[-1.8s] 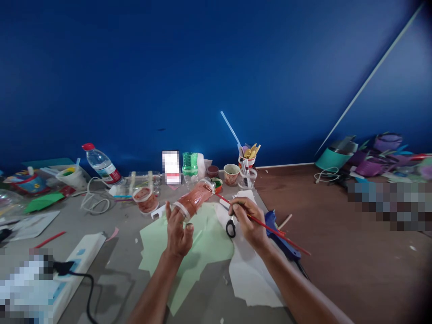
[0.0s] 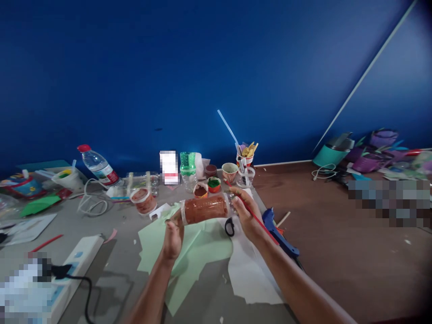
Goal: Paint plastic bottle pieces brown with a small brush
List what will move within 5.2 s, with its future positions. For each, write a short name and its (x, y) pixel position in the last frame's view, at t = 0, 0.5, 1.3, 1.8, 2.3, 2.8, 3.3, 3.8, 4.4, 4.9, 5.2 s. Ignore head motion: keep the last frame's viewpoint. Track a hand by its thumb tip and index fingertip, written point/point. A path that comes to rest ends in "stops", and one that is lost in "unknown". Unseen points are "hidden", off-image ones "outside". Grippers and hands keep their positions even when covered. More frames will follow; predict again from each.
long brown-painted plastic bottle piece: (205, 209) (202, 211) (187, 201) (182, 199) (180, 197) (182, 198) (182, 198) (189, 201) (190, 200) (186, 199) (182, 198)
left hand: (167, 219)/(195, 206) (162, 202)/(196, 208) (172, 216)/(182, 207) (166, 215)/(178, 209) (162, 211)/(173, 204) (164, 212)/(175, 206) (165, 215)/(176, 205) (188, 225)/(190, 210) (196, 228)/(192, 213) unknown
right hand: (233, 196)/(230, 189) (227, 205)/(228, 189) (233, 206)/(226, 204) (232, 208)/(224, 207) (232, 210)/(223, 209) (231, 209)/(223, 209) (232, 209)/(224, 209) (235, 204)/(227, 203) (238, 204)/(231, 204) (238, 205)/(230, 205) (235, 208)/(228, 209)

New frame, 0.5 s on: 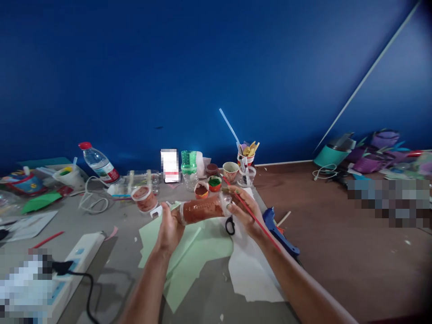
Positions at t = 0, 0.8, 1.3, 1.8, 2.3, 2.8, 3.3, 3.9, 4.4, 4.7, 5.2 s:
long brown-painted plastic bottle piece: (203, 210) (188, 199) (183, 197) (181, 195) (183, 196) (183, 197) (190, 199) (191, 199) (187, 197) (183, 196) (183, 196)
red paintbrush: (254, 217) (257, 219) (256, 220) (256, 220) (251, 218) (254, 218) (258, 216) (261, 213) (263, 214) (258, 217) (255, 218)
left hand: (164, 200)/(198, 206) (173, 214)/(183, 206) (167, 213)/(179, 207) (163, 209)/(174, 202) (165, 210)/(176, 204) (167, 213)/(177, 203) (190, 224)/(191, 209) (197, 227)/(193, 212) unknown
right hand: (228, 204)/(229, 188) (235, 205)/(227, 202) (233, 207)/(225, 206) (233, 209)/(225, 208) (232, 208)/(224, 208) (233, 208)/(225, 208) (236, 203)/(228, 202) (240, 203)/(232, 202) (239, 204)/(231, 204) (236, 207)/(229, 207) (234, 209)/(226, 210)

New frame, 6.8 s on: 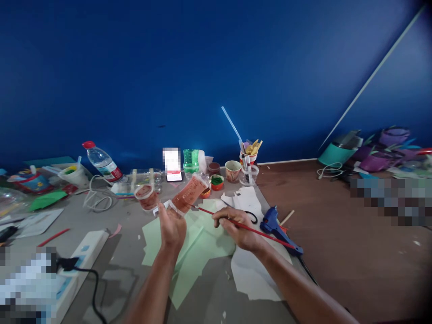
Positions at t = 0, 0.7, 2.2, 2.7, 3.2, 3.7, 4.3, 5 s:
long brown-painted plastic bottle piece: (189, 193) (191, 194) (192, 193) (195, 194) (197, 195) (199, 196) (199, 195) (205, 200)
red paintbrush: (244, 227) (246, 219) (244, 224) (245, 224) (245, 220) (247, 216) (250, 214) (266, 213)
left hand: (158, 198)/(179, 188) (163, 197)/(186, 190) (168, 202)/(185, 192) unknown
right hand: (223, 219)/(215, 220) (222, 215)/(214, 216) (222, 217)/(213, 218) (222, 218)/(215, 220) (226, 212)/(218, 214) (227, 210)/(219, 212) (232, 210)/(224, 211) (247, 191)/(240, 187)

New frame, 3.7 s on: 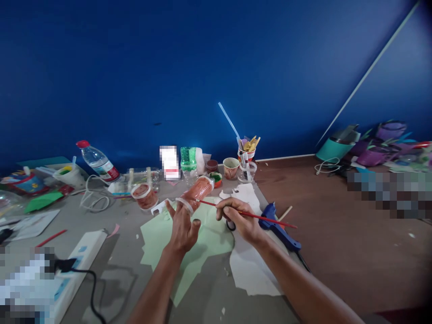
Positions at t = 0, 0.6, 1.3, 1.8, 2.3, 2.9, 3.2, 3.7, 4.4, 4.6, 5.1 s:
long brown-painted plastic bottle piece: (196, 193) (196, 193) (202, 197) (209, 206) (206, 203) (193, 194) (191, 194) stops
red paintbrush: (244, 213) (247, 211) (263, 209) (260, 211) (257, 205) (262, 205) (256, 211) (251, 217) (253, 211) stops
left hand: (197, 220)/(199, 202) (200, 222)/(200, 201) (194, 227)/(199, 199) (200, 239)/(204, 210) (170, 212)/(201, 200) (178, 212)/(192, 201) (181, 213)/(191, 199) (180, 214)/(190, 201) (178, 211)/(188, 202) (180, 214)/(190, 201) (181, 214)/(191, 199)
right hand: (225, 208)/(217, 210) (229, 208)/(222, 209) (245, 188)/(237, 184) (237, 189)/(233, 183) (235, 192)/(233, 181) (246, 191)/(236, 192) (238, 197)/(231, 197) (232, 201)/(226, 200) (235, 201)/(229, 201) stops

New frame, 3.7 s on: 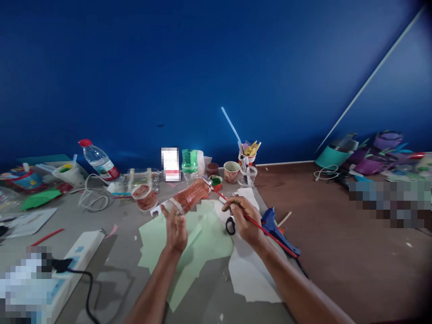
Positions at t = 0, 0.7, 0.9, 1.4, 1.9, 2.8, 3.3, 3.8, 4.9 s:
red paintbrush: (252, 221) (254, 216) (253, 218) (255, 217) (254, 215) (250, 217) (242, 213) (250, 211) (246, 214)

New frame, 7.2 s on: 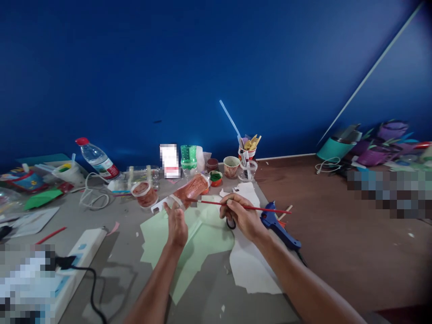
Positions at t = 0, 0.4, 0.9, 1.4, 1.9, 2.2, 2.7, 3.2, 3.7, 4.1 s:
red paintbrush: (238, 206) (249, 201) (248, 201) (246, 199) (252, 196) (249, 197) (255, 195) (240, 203) (239, 208) (236, 208)
left hand: (178, 209)/(188, 201) (190, 215)/(195, 198) (202, 218)/(201, 200) (205, 222)/(202, 197) (207, 225)/(205, 204) (209, 224)/(206, 207) (201, 221)/(204, 208) (180, 210)/(191, 200) (158, 200)/(180, 187) (154, 198)/(179, 187)
right hand: (229, 200)/(224, 203) (234, 196)/(230, 197) (234, 195)/(230, 197) (236, 193)/(233, 194) (240, 190)/(238, 191) (239, 190)/(236, 191) (243, 187)/(240, 188) (233, 195)/(225, 200) (229, 202)/(223, 204) (225, 204)/(221, 205)

